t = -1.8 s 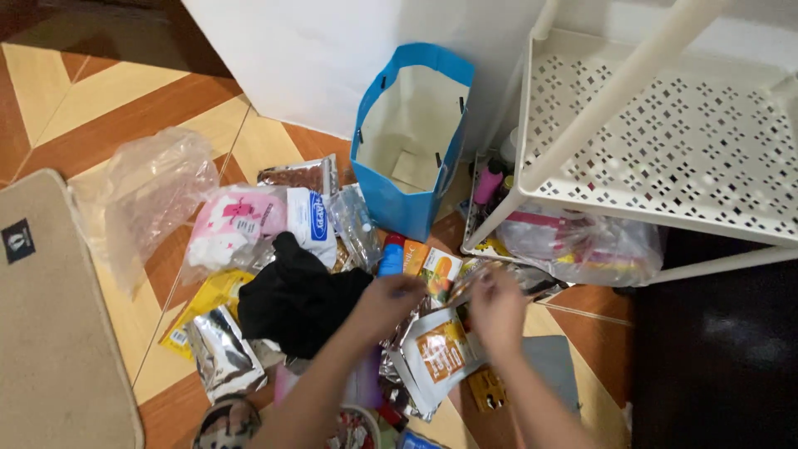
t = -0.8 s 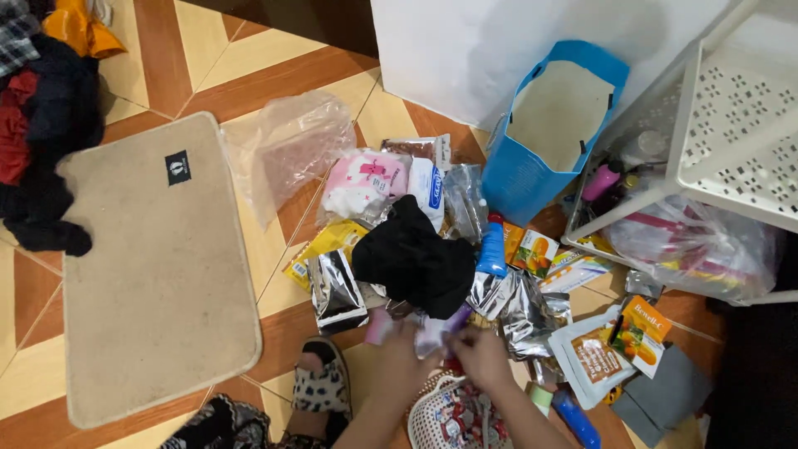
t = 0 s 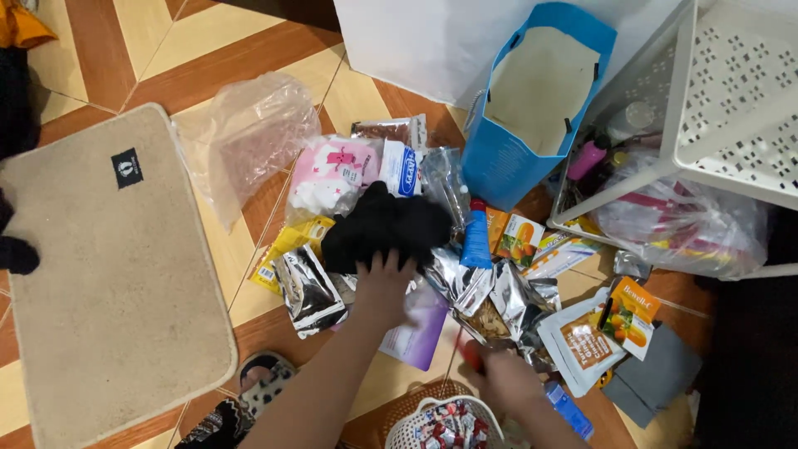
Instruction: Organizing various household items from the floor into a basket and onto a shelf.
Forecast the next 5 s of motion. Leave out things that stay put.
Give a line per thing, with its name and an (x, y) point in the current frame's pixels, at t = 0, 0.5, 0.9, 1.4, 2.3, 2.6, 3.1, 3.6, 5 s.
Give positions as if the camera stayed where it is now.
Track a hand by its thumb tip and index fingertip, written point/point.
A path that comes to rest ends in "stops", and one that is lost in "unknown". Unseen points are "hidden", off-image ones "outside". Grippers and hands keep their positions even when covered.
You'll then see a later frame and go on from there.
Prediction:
black cloth: (387, 228) (403, 199) (358, 178) (356, 185) (473, 308) (525, 311) (637, 383) (712, 342) (777, 417)
small white plastic basket: (446, 428) (446, 428) (446, 428) (446, 428) (446, 428) (446, 428) (446, 428) (446, 428) (453, 365)
red lighter: (471, 357) (446, 423) hidden hidden (434, 434) stops
silver foil snack pouch: (461, 281) (461, 281) (429, 261) (453, 315) hidden hidden hidden hidden (484, 313)
left hand: (414, 327)/(414, 252) (394, 245)/(402, 212) (331, 216)/(327, 190) (373, 239)/(353, 199) (506, 276)/(522, 217) (400, 215)/(377, 185) (736, 391)/(681, 329) (774, 337)/(731, 310) (435, 310)/(434, 312)
right hand: (465, 373)/(475, 363) (464, 382)/(469, 377) (438, 298)/(432, 233) (462, 332)/(450, 288) (528, 258)/(473, 243) (610, 264)/(594, 285) outside/(779, 351) outside/(778, 406) (756, 413)/outside

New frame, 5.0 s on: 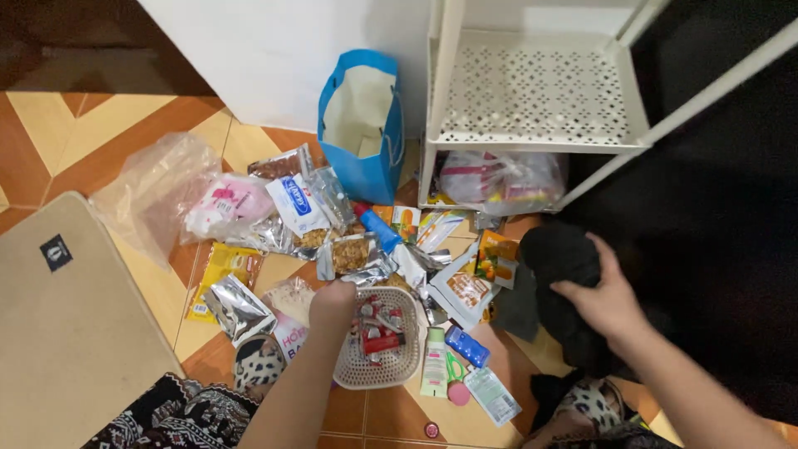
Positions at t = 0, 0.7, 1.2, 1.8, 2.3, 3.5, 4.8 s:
black cloth: (565, 284) (518, 293) stops
small white plastic basket: (377, 337) (367, 342) (367, 342) (383, 315) (377, 248) stops
green-handled scissors: (454, 367) (454, 367) (451, 356) (383, 332) (353, 280) stops
small round dark red tin: (431, 430) (431, 430) (431, 430) (431, 430) (431, 430) (414, 412) hidden
left hand: (348, 295)/(348, 297) (437, 398)/(437, 381) (367, 359)/(344, 345) (348, 338)/(343, 338) (350, 278)/(351, 278) (349, 325)/(340, 310) (367, 292)/(348, 298)
right hand: (556, 287)/(588, 237) (453, 365)/(462, 359) (445, 369)/(461, 356) (400, 324)/(405, 321) (468, 314)/(479, 306) (421, 448)/(400, 421) (473, 298)/(470, 303)

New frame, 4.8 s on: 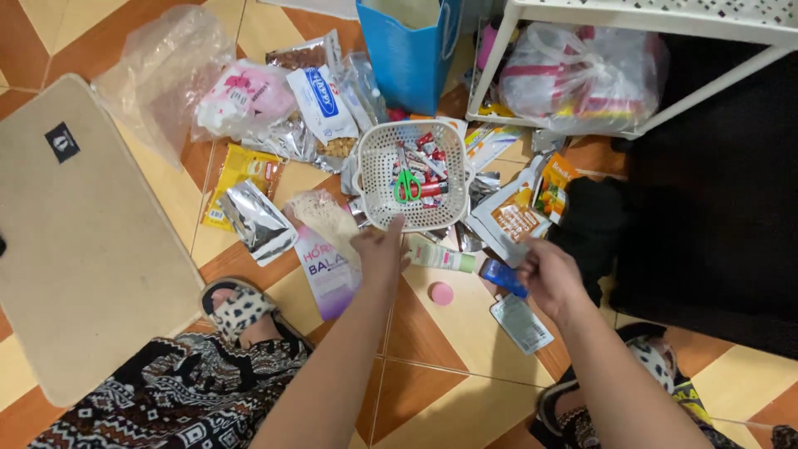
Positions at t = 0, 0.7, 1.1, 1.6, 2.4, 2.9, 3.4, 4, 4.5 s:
small white plastic basket: (413, 175) (429, 204) (467, 210) (400, 173) (381, 164) (442, 160) (469, 154) (443, 152) (404, 157)
round pink jar: (440, 293) (508, 237) (480, 107) outside stops
pale green and pink tube: (439, 256) (439, 256) (439, 256) (439, 256) (425, 250) (467, 130) (467, 132) (424, 114) (389, 61)
small dark blue bottle: (503, 277) (503, 277) (503, 277) (503, 277) (503, 277) (503, 277) (503, 277) (503, 277) (485, 276)
left hand: (405, 220)/(380, 226) (388, 237)/(391, 226) (421, 242)/(426, 231) (364, 218)/(366, 209) (351, 208)/(356, 200) (408, 206)/(407, 195) (427, 206)/(431, 194) (406, 202)/(408, 192) (373, 202)/(375, 198)
right hand: (527, 238)/(522, 244) (475, 261)/(491, 249) (443, 199)/(461, 161) (526, 225)/(532, 225) (435, 275)/(445, 265) (472, 188)/(481, 207) (456, 163)/(470, 176) (444, 157)/(455, 151) (495, 306)/(500, 281)

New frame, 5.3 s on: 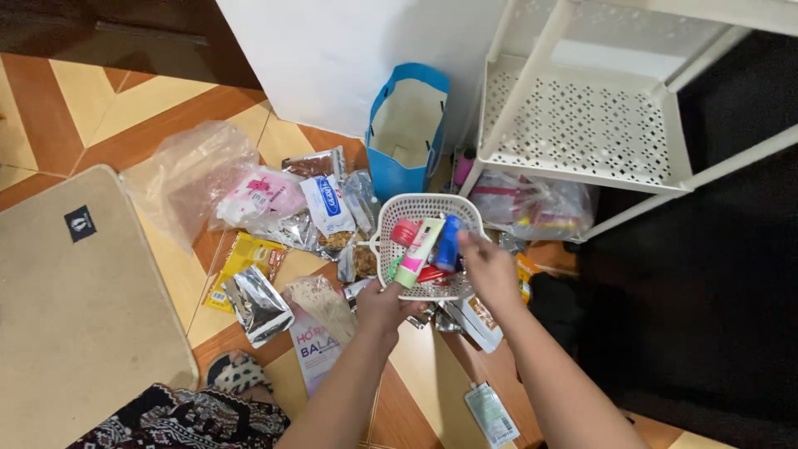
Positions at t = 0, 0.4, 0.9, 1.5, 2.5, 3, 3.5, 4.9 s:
black cloth: (556, 314) (556, 314) (556, 314) (556, 314) (556, 314) (556, 314) (556, 314) (523, 264)
small white plastic basket: (428, 246) (403, 237) (392, 234) (440, 260) (411, 364) (416, 351) (427, 358) (427, 358)
small dark blue bottle: (448, 243) (426, 374) stops
pale blue-green spout sachet: (491, 414) (491, 414) (478, 383) (429, 250) (427, 342) stops
left hand: (402, 283)/(404, 276) (377, 276)/(377, 266) (361, 275)/(366, 268) (410, 299)/(409, 288) (372, 360)/(367, 354) (381, 322)/(383, 307) (387, 293)/(392, 296) (491, 196)/(532, 219)
right hand: (457, 244)/(465, 253) (486, 377)/(506, 376) (477, 392)/(485, 379) (434, 242)/(439, 254) (459, 368)/(467, 366) (466, 307)/(461, 301) (422, 313)/(422, 301) (495, 246)/(513, 202)

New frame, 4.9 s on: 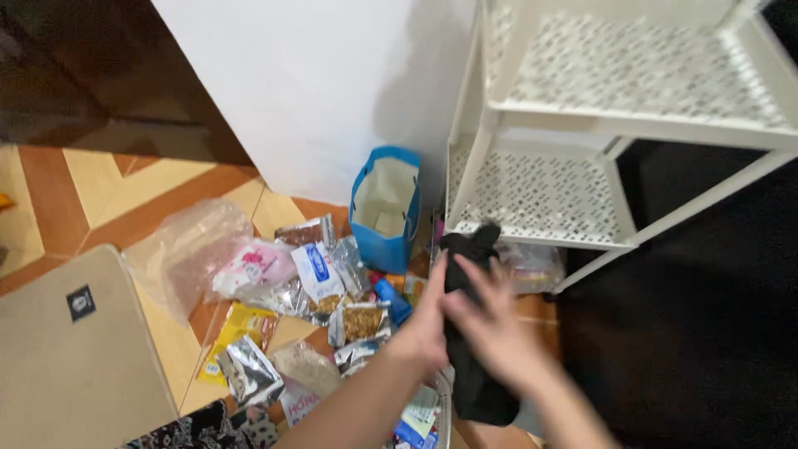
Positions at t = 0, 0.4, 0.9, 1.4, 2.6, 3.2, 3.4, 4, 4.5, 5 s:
black cloth: (474, 324) (467, 310) (393, 338) (558, 330) (493, 322) (524, 391) (539, 366) (517, 341) (497, 367) (499, 370)
clear foil pouch of golden chips: (360, 323) (360, 323) (360, 323) (360, 323) (426, 312) (462, 332) (464, 319) hidden hidden hidden
left hand: (447, 258)/(487, 276) (430, 297)/(437, 308) (387, 294)/(438, 307) (333, 340)/(325, 349) (389, 281)/(385, 281) (435, 284)/(429, 280) (456, 261)/(448, 261) (469, 289)/(485, 282) (438, 289)/(460, 293) (449, 306)/(473, 284)
right hand: (453, 305)/(466, 263) (453, 248)/(479, 242) (391, 286)/(412, 247) (564, 279)/(530, 272) (472, 309)/(531, 239) (456, 387)/(478, 288) (489, 336)/(497, 287) (470, 318)/(525, 252) (462, 346)/(499, 284) (472, 362)/(530, 272)

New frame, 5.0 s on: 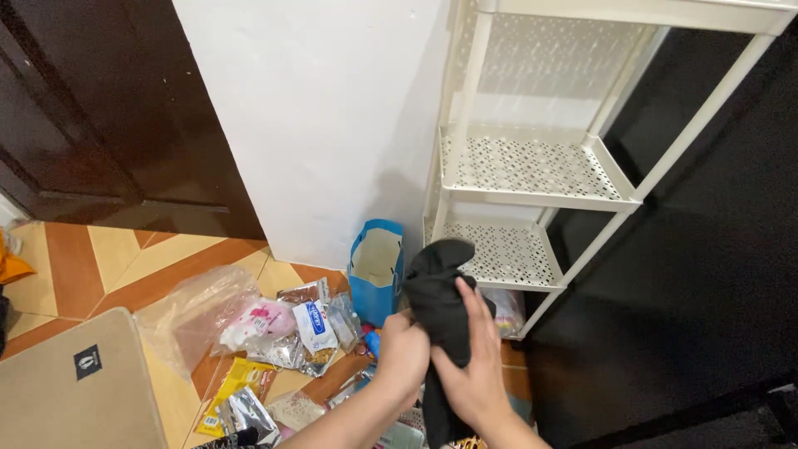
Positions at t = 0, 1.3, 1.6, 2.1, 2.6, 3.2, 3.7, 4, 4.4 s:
black cloth: (441, 324) (470, 370) (444, 311) (485, 316) (482, 389) (493, 370) (515, 359) (529, 351) (500, 336)
clear foil pouch of golden chips: hidden (411, 311) (425, 313) (448, 316) (452, 343) (450, 350) (443, 316) (463, 260) (462, 231)
left hand: (423, 321)/(438, 306) (390, 262)/(391, 272) (424, 297)/(441, 286) (442, 303)/(457, 307) (434, 290)/(444, 300) (440, 316)/(434, 318) (453, 319)/(451, 315) (472, 266)/(453, 258) (467, 236)/(457, 225)
right hand: (437, 349)/(464, 284) (433, 354)/(441, 330) (432, 333)/(457, 288) (471, 311)/(512, 292) (452, 374)/(453, 336) (474, 387)/(471, 350) (505, 340)/(501, 338) (523, 376)/(542, 335) (502, 345)/(515, 309)

